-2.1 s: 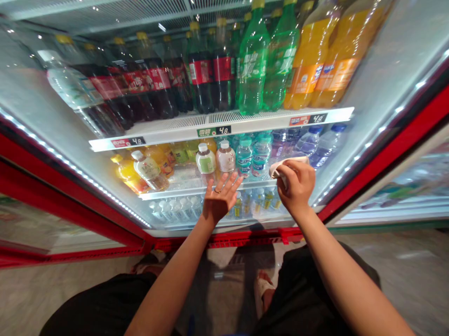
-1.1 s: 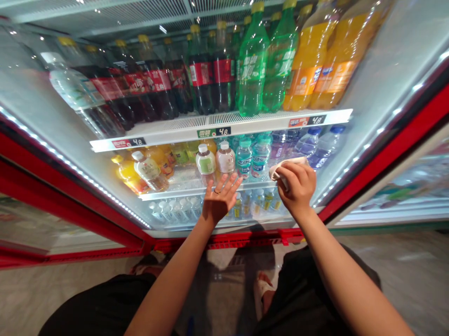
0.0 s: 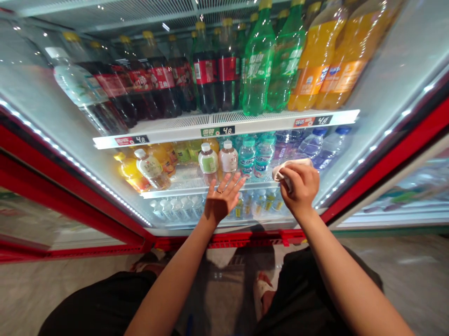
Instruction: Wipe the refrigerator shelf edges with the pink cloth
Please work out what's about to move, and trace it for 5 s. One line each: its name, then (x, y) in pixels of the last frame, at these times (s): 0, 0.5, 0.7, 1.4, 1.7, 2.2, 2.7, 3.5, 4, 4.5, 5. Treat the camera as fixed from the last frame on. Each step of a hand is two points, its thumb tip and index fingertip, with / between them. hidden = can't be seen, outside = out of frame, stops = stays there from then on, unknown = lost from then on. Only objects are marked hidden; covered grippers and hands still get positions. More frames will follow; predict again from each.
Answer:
pale pink cloth: (290, 166) (289, 167) (290, 167) (286, 170) (288, 166) (285, 165) (281, 167) (278, 166) (273, 168) stops
right hand: (281, 176)/(278, 170) (281, 177)/(277, 169) (281, 177)/(277, 170) (279, 178)/(276, 172) (280, 175)/(276, 169) (277, 175)/(273, 169) (271, 177)/(265, 171) (268, 176)/(263, 168) (263, 177)/(257, 173) (257, 180)/(250, 176) (259, 179)/(253, 175)

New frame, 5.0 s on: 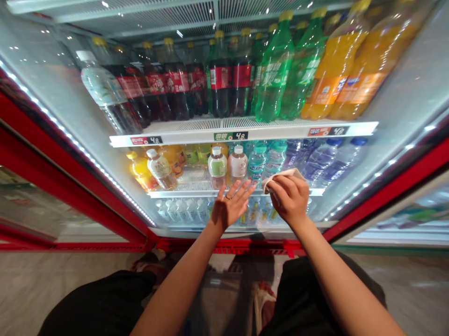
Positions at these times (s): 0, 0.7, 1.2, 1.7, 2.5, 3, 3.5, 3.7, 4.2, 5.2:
pale pink cloth: (283, 177) (284, 177) (282, 177) (273, 176) (277, 170) (271, 170) (255, 175) (255, 176) (237, 174) (206, 179)
left hand: (241, 203)/(254, 187) (242, 202)/(254, 187) (237, 226)/(247, 216) (230, 204)/(236, 195) (234, 187)/(245, 168) (236, 188)/(244, 169) (202, 195)/(215, 183) (199, 197)/(210, 186) (184, 200)/(191, 186) (176, 197)/(177, 182)
right hand: (270, 186)/(264, 182) (271, 186)/(266, 182) (270, 186)/(265, 183) (264, 185)/(259, 179) (263, 181)/(258, 177) (260, 182)/(254, 175) (251, 182)/(248, 172) (252, 182)/(246, 176) (232, 185)/(226, 174) (209, 188)/(196, 181)

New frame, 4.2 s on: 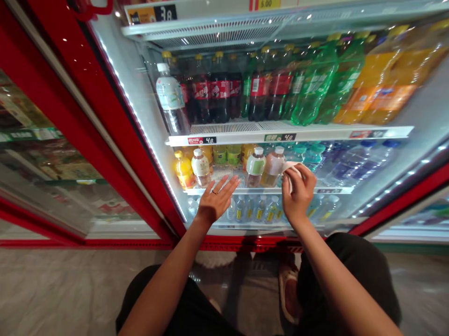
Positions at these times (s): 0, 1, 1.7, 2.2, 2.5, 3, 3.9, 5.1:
pale pink cloth: (292, 170) (260, 175) (245, 172) (223, 172) (224, 172) (214, 169) (200, 176) (188, 175)
left hand: (227, 196)/(239, 181) (221, 192)/(229, 178) (218, 193)/(223, 178) (210, 194)/(211, 178) (203, 195)/(204, 177) unknown
right hand: (284, 180)/(282, 170) (261, 183)/(251, 176) (249, 181)/(238, 172) (226, 180)/(217, 175) (227, 180)/(214, 175) (219, 177)/(204, 170) (207, 184)/(195, 171) (212, 194)/(199, 183)

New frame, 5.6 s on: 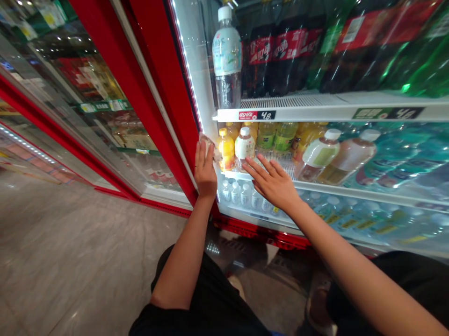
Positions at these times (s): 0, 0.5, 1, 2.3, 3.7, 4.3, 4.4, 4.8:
pale pink cloth: (209, 149) (200, 156) (203, 156) (226, 157) (255, 153) (279, 155) (287, 164) (295, 166)
left hand: (211, 163)/(214, 146) (201, 164)/(195, 148) (205, 165)/(202, 148) (224, 171)/(227, 154) (247, 170)/(260, 152) (264, 172)/(285, 158) (272, 177)/(295, 166) (276, 179)/(300, 167)
right hand: (255, 181)/(244, 165) (257, 181)/(244, 165) (257, 182)/(244, 165) (265, 192)/(256, 174) (287, 196)/(283, 176) (300, 200)/(300, 179) (301, 200)/(301, 179) (306, 203)/(310, 181)

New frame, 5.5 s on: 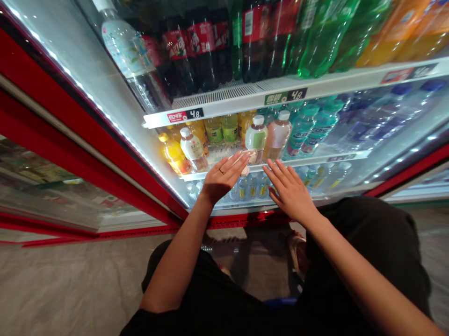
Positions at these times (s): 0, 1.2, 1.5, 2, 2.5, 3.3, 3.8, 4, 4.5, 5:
pale pink cloth: (246, 161) (275, 160) (296, 154) (309, 150) (321, 157) (338, 143) (362, 134) (371, 141) (382, 142) (392, 135)
left hand: (234, 172)/(251, 160) (269, 171)/(288, 160) (283, 166)/(305, 155) (293, 163)/(320, 151) (303, 165)/(334, 154) (317, 159)/(352, 142) (334, 150)/(376, 130) (342, 156)/(383, 141) (352, 156)/(397, 140) (359, 151)/(412, 134)
right hand: (269, 187)/(265, 167) (311, 174)/(313, 161) (318, 176)/(325, 161) (334, 170)/(346, 155) (354, 169)/(356, 153) (378, 173)/(385, 155) (394, 167)/(397, 149) (394, 164)/(390, 149) (422, 158)/(414, 141) (409, 159)/(419, 138)

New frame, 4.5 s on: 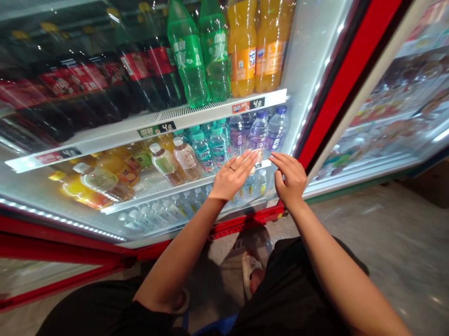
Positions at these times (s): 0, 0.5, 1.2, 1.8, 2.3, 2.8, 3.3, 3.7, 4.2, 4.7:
pale pink cloth: (254, 159) (256, 153) (255, 156) (264, 154) (272, 153) (282, 150) (271, 156) (280, 153) (279, 154) (285, 150)
left hand: (240, 171)/(259, 157) (242, 167)/(262, 152) (239, 173)/(260, 163) (225, 179)/(237, 165) (225, 179)/(238, 167) (227, 184)/(238, 171) (227, 186)/(240, 177) stops
right hand: (279, 169)/(266, 157) (270, 171)/(263, 156) (249, 171)/(249, 161) (263, 163)/(263, 151) (271, 162)/(271, 152) (269, 162)/(271, 153) (264, 163)/(264, 157) (272, 161)/(274, 152) (269, 160)/(272, 154) (277, 158)/(279, 149)

